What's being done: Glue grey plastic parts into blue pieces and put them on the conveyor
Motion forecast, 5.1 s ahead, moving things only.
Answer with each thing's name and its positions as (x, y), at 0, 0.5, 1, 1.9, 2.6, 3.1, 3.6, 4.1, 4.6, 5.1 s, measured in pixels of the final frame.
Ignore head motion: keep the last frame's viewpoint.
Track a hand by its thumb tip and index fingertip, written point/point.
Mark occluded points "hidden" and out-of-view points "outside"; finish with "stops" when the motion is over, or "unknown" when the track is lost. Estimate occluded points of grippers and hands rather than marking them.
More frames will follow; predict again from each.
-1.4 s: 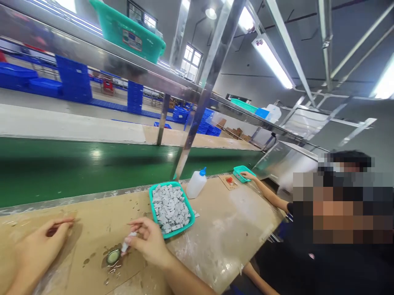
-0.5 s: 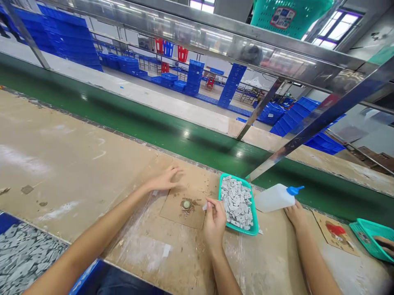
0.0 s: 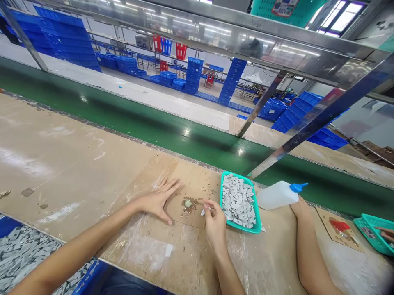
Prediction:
small grey plastic part: (204, 211) (202, 210) (202, 209) (203, 209) (207, 189) (213, 186) (211, 190) (213, 189) (219, 182) (221, 193)
left hand: (170, 225)/(182, 183) (173, 221)/(181, 181) (172, 219)/(182, 182) (173, 217)/(182, 182) unknown
right hand: (206, 205)/(204, 201) (205, 204)/(203, 201) (205, 204)/(204, 201) (207, 204)/(204, 200) (210, 187)/(208, 181) (215, 186)/(211, 181) (216, 188)/(212, 184) (218, 188)/(216, 184) (221, 182)/(219, 179) (224, 192)/(218, 188)

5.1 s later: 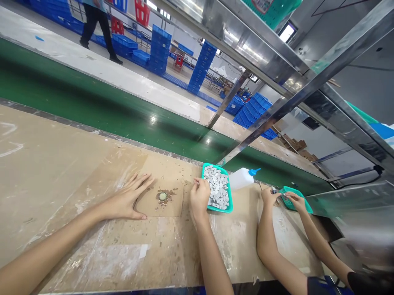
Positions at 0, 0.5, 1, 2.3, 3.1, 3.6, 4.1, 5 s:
small grey plastic part: (196, 183) (195, 187) (176, 194) (183, 191) (195, 189) (193, 188) (194, 188) (197, 190)
right hand: (199, 182)/(194, 179) (198, 185)/(193, 182) (179, 190)/(180, 184) (181, 194)/(181, 189) (194, 191)/(193, 185) (193, 191)/(193, 185) (193, 192)/(193, 185) (195, 195)/(194, 188)

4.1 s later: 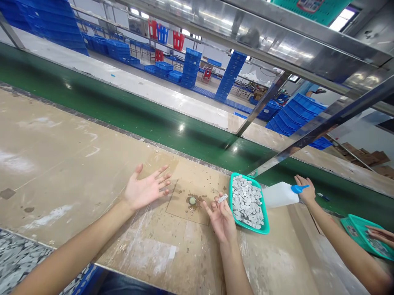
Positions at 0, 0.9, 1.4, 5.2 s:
blue piece with grey tip: (324, 197) hidden hidden (266, 180)
left hand: (144, 164)/(165, 166) (145, 165)/(164, 167) (146, 167)/(164, 168) (225, 161)/(226, 159)

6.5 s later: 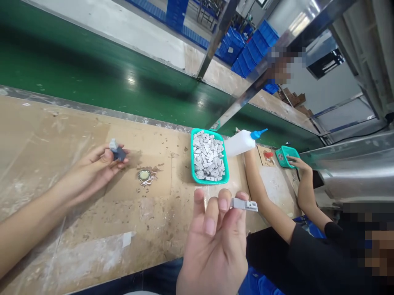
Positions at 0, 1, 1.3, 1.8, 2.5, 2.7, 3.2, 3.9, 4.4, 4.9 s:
small grey plastic part: (244, 205) (167, 170) (164, 171) (161, 171) (165, 169) (167, 168) (168, 174) (160, 184) (149, 179) (137, 175)
blue piece with grey tip: (118, 152) (132, 167) (133, 162) (138, 160) (139, 163) (140, 166) (144, 178) (145, 187) (135, 184) (128, 180)
left hand: (118, 150)/(121, 150) (108, 164)/(112, 155) (108, 161)/(116, 153) (108, 163)/(118, 154) (114, 167)/(124, 157) (118, 173)/(124, 163) (126, 188)/(130, 175) (127, 196)/(131, 181) (117, 177)/(127, 177) (122, 175)/(124, 175)
right hand: (232, 206)/(240, 197) (153, 177)/(157, 167) (151, 178)/(146, 170) (149, 179)/(138, 171) (151, 178)/(139, 170) (152, 176)/(140, 168) (155, 178)/(145, 171) (146, 187)/(133, 181) (122, 177)/(114, 178) (122, 172)/(113, 171)

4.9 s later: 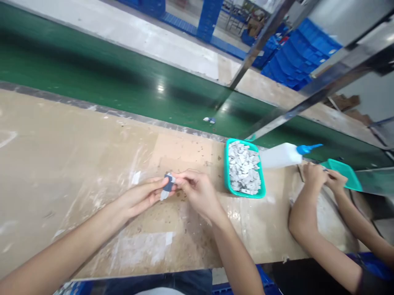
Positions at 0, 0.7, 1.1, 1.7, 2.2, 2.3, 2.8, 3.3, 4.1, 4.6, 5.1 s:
small grey plastic part: (172, 179) (155, 131) (145, 107) stops
blue piece with grey tip: (168, 184) (159, 110) (140, 106) stops
small grey plastic part: hidden hidden (231, 167) (193, 178) (195, 178) (195, 178) (194, 179) (197, 179) (198, 190) (190, 190) (182, 181)
blue piece with grey tip: (210, 120) (210, 120) (203, 116) (174, 168) (156, 164) (156, 165) (160, 165) (168, 171) (184, 191) (183, 191) (175, 187)
left hand: (173, 182)/(174, 182) (173, 108)/(167, 106) (204, 118)/(202, 113) (177, 168)/(181, 162) (165, 166)/(169, 161) (165, 167)/(169, 162) (166, 168)/(170, 163) (171, 178)/(171, 170) (184, 199)/(185, 188) (181, 199)/(184, 189) (174, 183)/(178, 185)
right hand: (176, 180)/(169, 179) (233, 156)/(232, 153) (244, 172)/(241, 165) (199, 184)/(196, 175) (191, 187)/(185, 179) (190, 187)/(184, 179) (190, 187)/(182, 180) (194, 186)/(185, 179) (197, 191)/(191, 186) (191, 197)/(184, 189) (178, 179)/(170, 179)

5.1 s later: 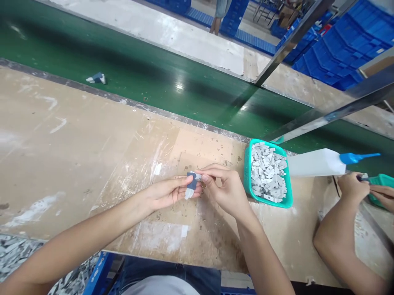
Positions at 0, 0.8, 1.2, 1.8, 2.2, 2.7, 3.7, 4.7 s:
small grey plastic part: (198, 177) (182, 154) (171, 136) (155, 110) (145, 94) (145, 94) (145, 94) hidden
blue piece with grey tip: (191, 182) (176, 160) (171, 104) (158, 103) (140, 93) (140, 93) (140, 93) hidden
small grey plastic part: hidden hidden hidden (262, 180) (275, 174) (282, 175) (218, 176) (200, 175)
blue piece with grey tip: (280, 145) (280, 145) (280, 145) (280, 145) (269, 127) (264, 115) (175, 170) (179, 166)
left hand: (195, 177)/(198, 180) (182, 158)/(193, 158) (183, 99)/(179, 101) (175, 98)/(174, 98) (247, 127)/(241, 124) (238, 117)/(237, 119) (190, 165)/(190, 165) (188, 165)/(189, 158)
right hand: (201, 174)/(193, 173) (266, 168)/(259, 162) (257, 177)/(255, 172) (261, 179)/(259, 177) (278, 176)/(271, 172) (282, 180)/(277, 168) (215, 179)/(212, 175) (207, 182)/(201, 175)

